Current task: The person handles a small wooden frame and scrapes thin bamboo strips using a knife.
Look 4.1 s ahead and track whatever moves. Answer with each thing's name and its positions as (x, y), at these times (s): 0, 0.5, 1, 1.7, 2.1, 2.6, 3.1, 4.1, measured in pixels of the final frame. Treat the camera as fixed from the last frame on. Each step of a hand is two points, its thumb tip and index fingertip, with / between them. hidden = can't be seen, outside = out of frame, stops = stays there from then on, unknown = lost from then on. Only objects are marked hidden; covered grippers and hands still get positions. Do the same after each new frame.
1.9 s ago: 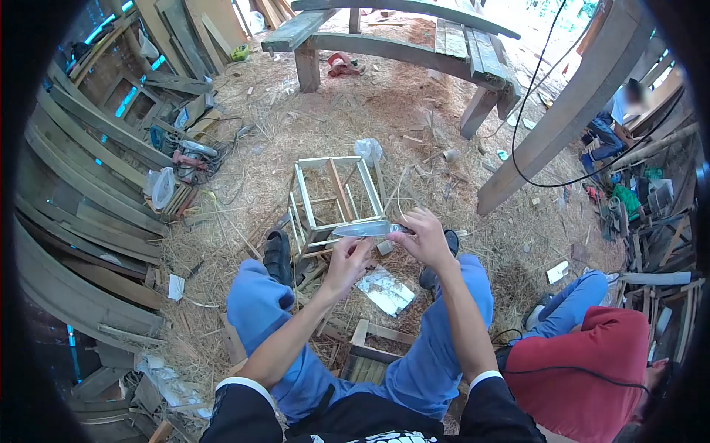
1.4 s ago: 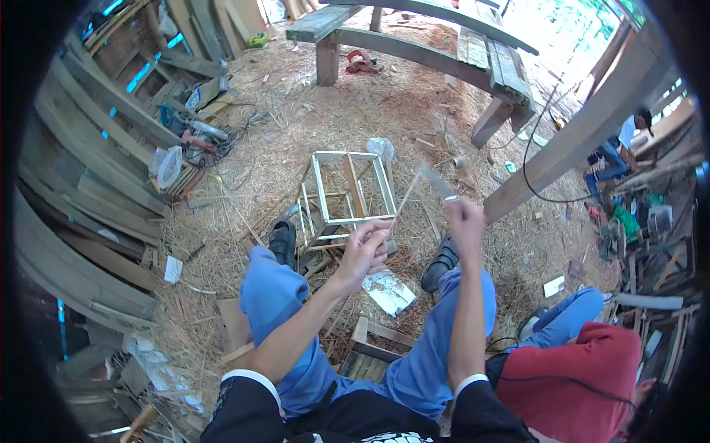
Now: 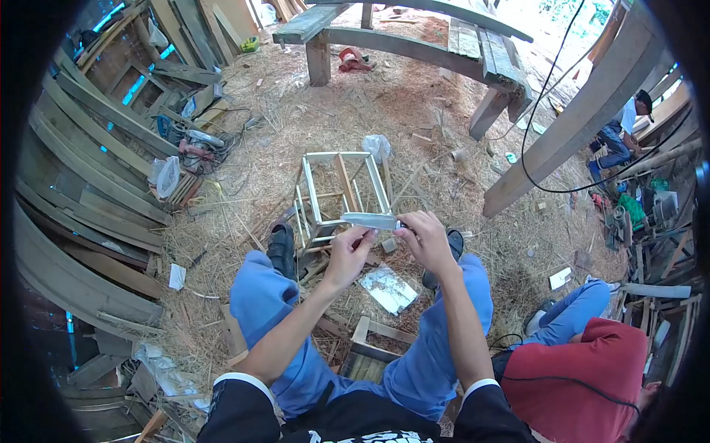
knife with a dark handle: (379, 221) (410, 212) (442, 186) (422, 216) (406, 216) (377, 199) (380, 202) (373, 229)
thin bamboo strip: (379, 221) (377, 228) (366, 228) (379, 229) (324, 171) (329, 136) (367, 156) (398, 171)
left hand: (375, 233)/(379, 229) (374, 245)/(380, 235) (358, 240)/(360, 232) (374, 250)/(377, 233) (381, 239)/(379, 227) (362, 216)/(365, 217) (356, 217)/(363, 221) (368, 234)/(373, 240)
right hand: (394, 233)/(400, 221) (419, 221)/(427, 214) (433, 212)/(445, 205) (430, 233)/(442, 231) (399, 235)/(405, 241) (373, 222)/(368, 232) (380, 222)/(378, 222) (385, 239)/(393, 226)

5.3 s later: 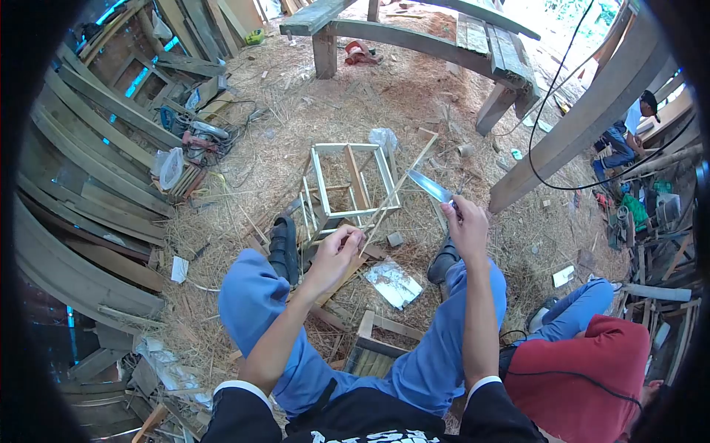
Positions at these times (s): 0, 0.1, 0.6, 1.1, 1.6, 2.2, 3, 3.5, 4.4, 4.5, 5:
knife with a dark handle: (436, 190) (434, 191) (432, 186) (382, 206) (398, 191) (402, 189) (378, 222) (382, 224) (358, 218) (356, 217) (422, 181)
thin bamboo strip: (397, 189) (395, 190) (399, 178) (392, 164) (399, 164) (396, 167) (414, 149) (415, 155) (391, 158) (390, 155) (408, 175)
left hand: (358, 233)/(364, 239) (360, 234)/(363, 241) (367, 226)/(369, 232) (368, 219)/(377, 219) (368, 225)/(379, 218) (370, 229)/(383, 228) (378, 228)/(383, 233) (380, 230)/(386, 238) (365, 221)/(371, 223) (364, 221)/(371, 224) (374, 239)/(379, 247)
right hand: (443, 205)/(453, 200) (442, 205)/(452, 203) (438, 203)/(445, 206) (395, 219)/(403, 218) (410, 205)/(416, 202) (412, 204)/(417, 204) (390, 232)/(394, 222) (397, 230)/(405, 219) (374, 229)/(379, 220) (372, 229)/(378, 220) (429, 195)/(433, 195)

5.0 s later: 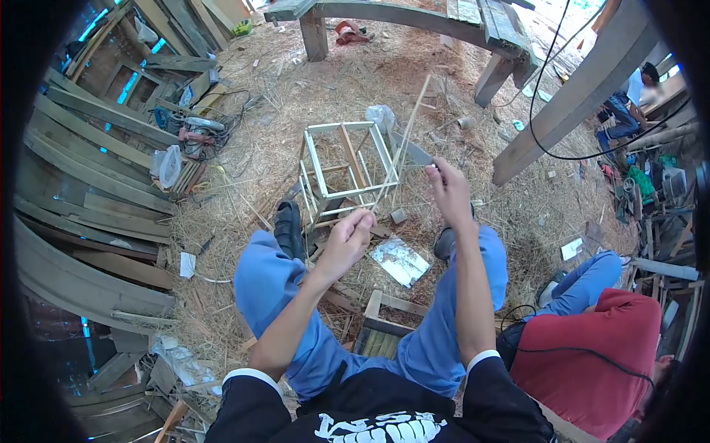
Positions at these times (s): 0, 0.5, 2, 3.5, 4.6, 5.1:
knife with a dark handle: (417, 155) (383, 188) (401, 172) (386, 192) (407, 176) (404, 175)
thin bamboo strip: (401, 150) (401, 151) (388, 169) (396, 156) (391, 176) (395, 171)
left hand: (370, 217)/(376, 225) (361, 217)/(365, 220) (362, 195)/(377, 190) (365, 201)/(369, 217) (371, 208)/(373, 222) (371, 207)/(377, 220)
right hand: (426, 169)/(430, 168) (397, 201)/(405, 195) (412, 186)/(422, 178) (378, 211)/(390, 220) (409, 186)/(412, 185) (410, 180)/(415, 182)

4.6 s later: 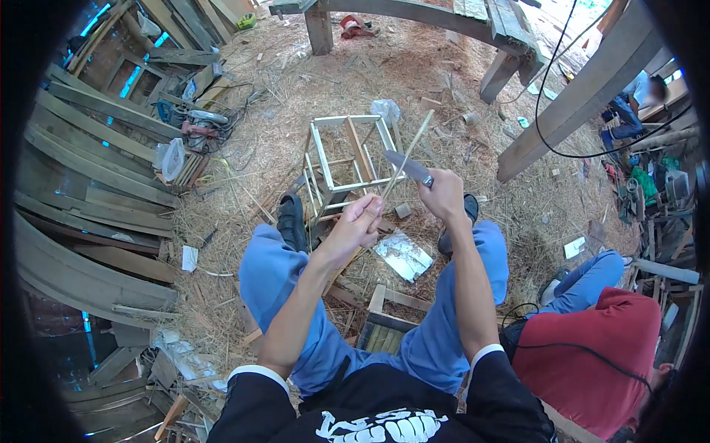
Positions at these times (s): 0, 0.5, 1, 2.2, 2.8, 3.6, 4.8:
knife with a dark handle: (414, 169) (411, 169) (409, 176) (416, 173) (394, 181) (408, 175) (384, 193)
thin bamboo strip: (399, 169) (403, 164) (404, 171) (401, 194) (380, 227) (387, 211) (383, 213)
left hand: (379, 201)/(381, 216) (379, 200)/(384, 213) (386, 208)/(387, 223) (387, 208)/(399, 223) (383, 194)/(391, 208) (388, 202)/(391, 217) (379, 199)/(385, 217)
right hand: (416, 180)/(419, 179) (418, 174)/(422, 176) (408, 190)/(407, 187) (419, 180)/(416, 171) (402, 193)/(405, 187) (417, 183)/(415, 173) (395, 197)/(393, 189)

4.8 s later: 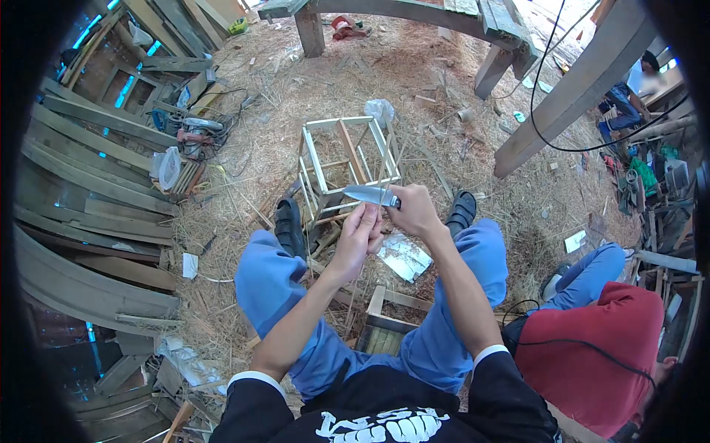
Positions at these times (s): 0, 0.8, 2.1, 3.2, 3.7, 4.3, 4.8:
knife with a dark handle: (377, 196) (406, 172) (397, 173) (396, 166) (354, 198) (370, 182) (357, 193)
thin bamboo strip: (375, 217) (370, 208) (406, 161) (398, 137) (367, 132) (384, 132) (389, 132)
left hand: (370, 203)/(378, 221) (371, 196)/(378, 196) (384, 208)/(387, 205) (369, 202)/(376, 206) (355, 198)/(363, 199) (358, 203)/(361, 206) (358, 198)/(361, 198)
right hand: (388, 199)/(385, 191) (409, 184)/(412, 177) (385, 188)/(387, 194) (391, 187)/(398, 186) (369, 211)/(378, 203) (385, 195)/(395, 193) (370, 204)/(383, 198)

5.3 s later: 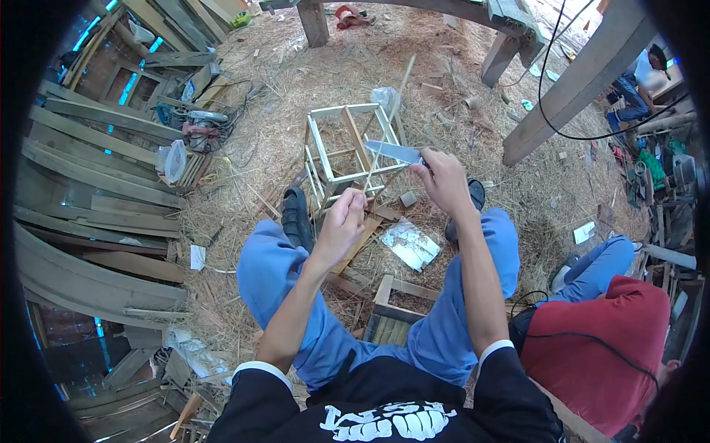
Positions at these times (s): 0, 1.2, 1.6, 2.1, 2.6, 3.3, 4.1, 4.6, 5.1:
knife with a dark handle: (401, 153) (412, 148) (392, 150) (386, 151) (370, 174) (438, 140) (402, 146) (382, 164) (414, 146)
thin bamboo strip: (387, 128) (402, 134) (388, 123) (383, 112) (398, 130) (403, 159) (395, 153) (385, 160) (376, 167)
left hand: (363, 197)/(367, 206) (363, 193)/(371, 202) (361, 177)/(367, 189) (359, 177)/(365, 188) (363, 185)/(369, 180) (364, 197)/(370, 199) (371, 184)/(377, 186) (369, 185)/(373, 182) (364, 186)/(365, 188)
right hand: (414, 164)/(426, 163) (425, 167)/(437, 168) (402, 177)/(403, 190) (393, 175)/(403, 180) (377, 195)/(394, 194) (437, 162)/(441, 178) (404, 168)/(419, 175) (390, 186)/(403, 185) (417, 164)/(426, 175)

